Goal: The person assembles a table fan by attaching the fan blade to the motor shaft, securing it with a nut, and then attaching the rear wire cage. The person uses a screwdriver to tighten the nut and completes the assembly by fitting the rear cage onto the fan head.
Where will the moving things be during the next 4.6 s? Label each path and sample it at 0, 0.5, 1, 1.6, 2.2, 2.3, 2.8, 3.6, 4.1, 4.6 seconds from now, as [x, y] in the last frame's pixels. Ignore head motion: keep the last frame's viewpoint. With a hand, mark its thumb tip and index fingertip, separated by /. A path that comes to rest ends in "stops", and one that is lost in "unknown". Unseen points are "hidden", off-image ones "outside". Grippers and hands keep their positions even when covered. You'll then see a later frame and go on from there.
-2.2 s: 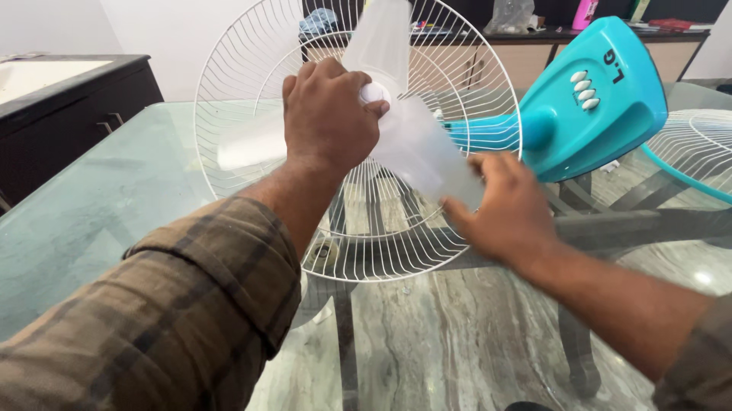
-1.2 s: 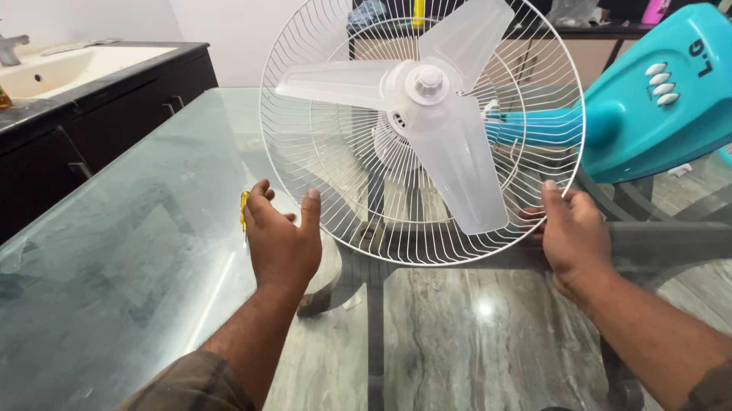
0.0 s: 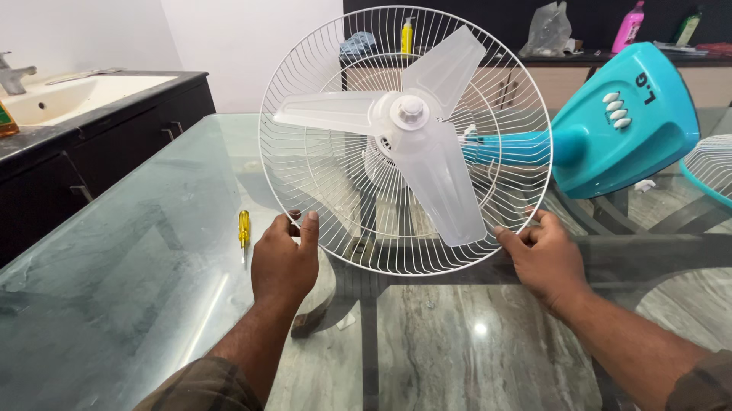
wire front grille with turquoise rim and L.G cap: [714, 168] [714, 168] [714, 168] [714, 168] [714, 168] [714, 168] [714, 168] outside outside outside
left hand: [313, 214]/[297, 218] [317, 219]/[267, 200] [331, 224]/[286, 189] [467, 196]/[440, 143] [642, 260]/[648, 208] [646, 271]/[653, 220] [702, 253]/[692, 206] [731, 243]/[708, 206] outside/[714, 206] outside/[694, 209]
right hand: [496, 232]/[527, 215] [502, 236]/[516, 222] [510, 233]/[517, 221] [612, 246]/[637, 235] outside outside outside outside outside outside

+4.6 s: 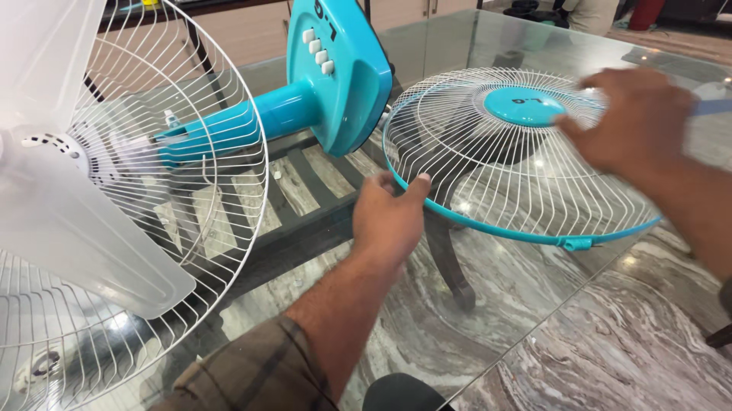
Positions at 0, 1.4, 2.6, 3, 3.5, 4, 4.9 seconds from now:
wire front grille with turquoise rim and L.G cap: [526, 139] [624, 151] [29, 105] outside outside outside outside
left hand: [425, 177]/[391, 171] [447, 128]/[422, 143] outside unknown
right hand: [559, 125]/[586, 87] outside/[697, 179] [455, 77]/[433, 79] [176, 146]/[177, 142] [120, 194]/[111, 195] [131, 187]/[118, 201] [105, 203]/[106, 204]

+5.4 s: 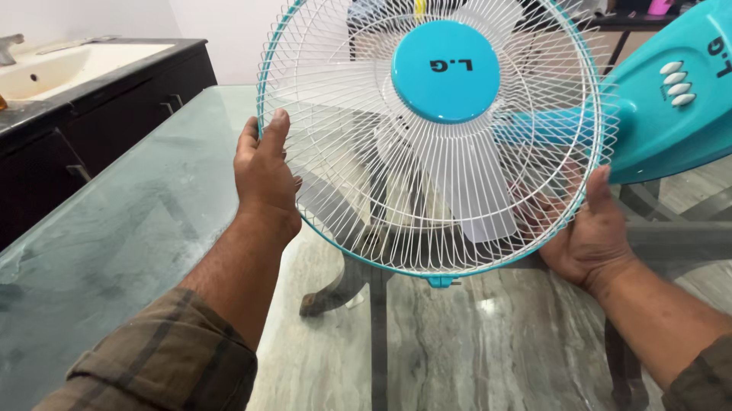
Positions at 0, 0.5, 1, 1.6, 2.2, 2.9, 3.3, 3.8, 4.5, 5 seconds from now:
turquoise table fan with white rear cage: [503, 127] [503, 126] [501, 127] [498, 129] [502, 128] [519, 126] [523, 127] [518, 123] stops
wire front grille with turquoise rim and L.G cap: [438, 91] [442, 88] [440, 88] [434, 93] [437, 94] [454, 93] [457, 94] [450, 90] stops
left hand: [281, 117]/[261, 121] [288, 158]/[265, 149] [285, 192]/[291, 190] [284, 197]/[296, 199] [289, 195]/[298, 205] [319, 197]/[323, 200] [321, 196]/[327, 202] [311, 196]/[315, 209] [311, 200]/[310, 199] [307, 203]/[312, 203]
right hand: [604, 169]/[534, 149] [584, 161]/[533, 154] [600, 161]/[529, 152] [600, 171]/[535, 153] [593, 176]/[569, 155] [606, 166]/[569, 159] [590, 176]/[565, 170] [568, 178]/[571, 179] [560, 178]/[569, 181] [571, 178]/[580, 174]

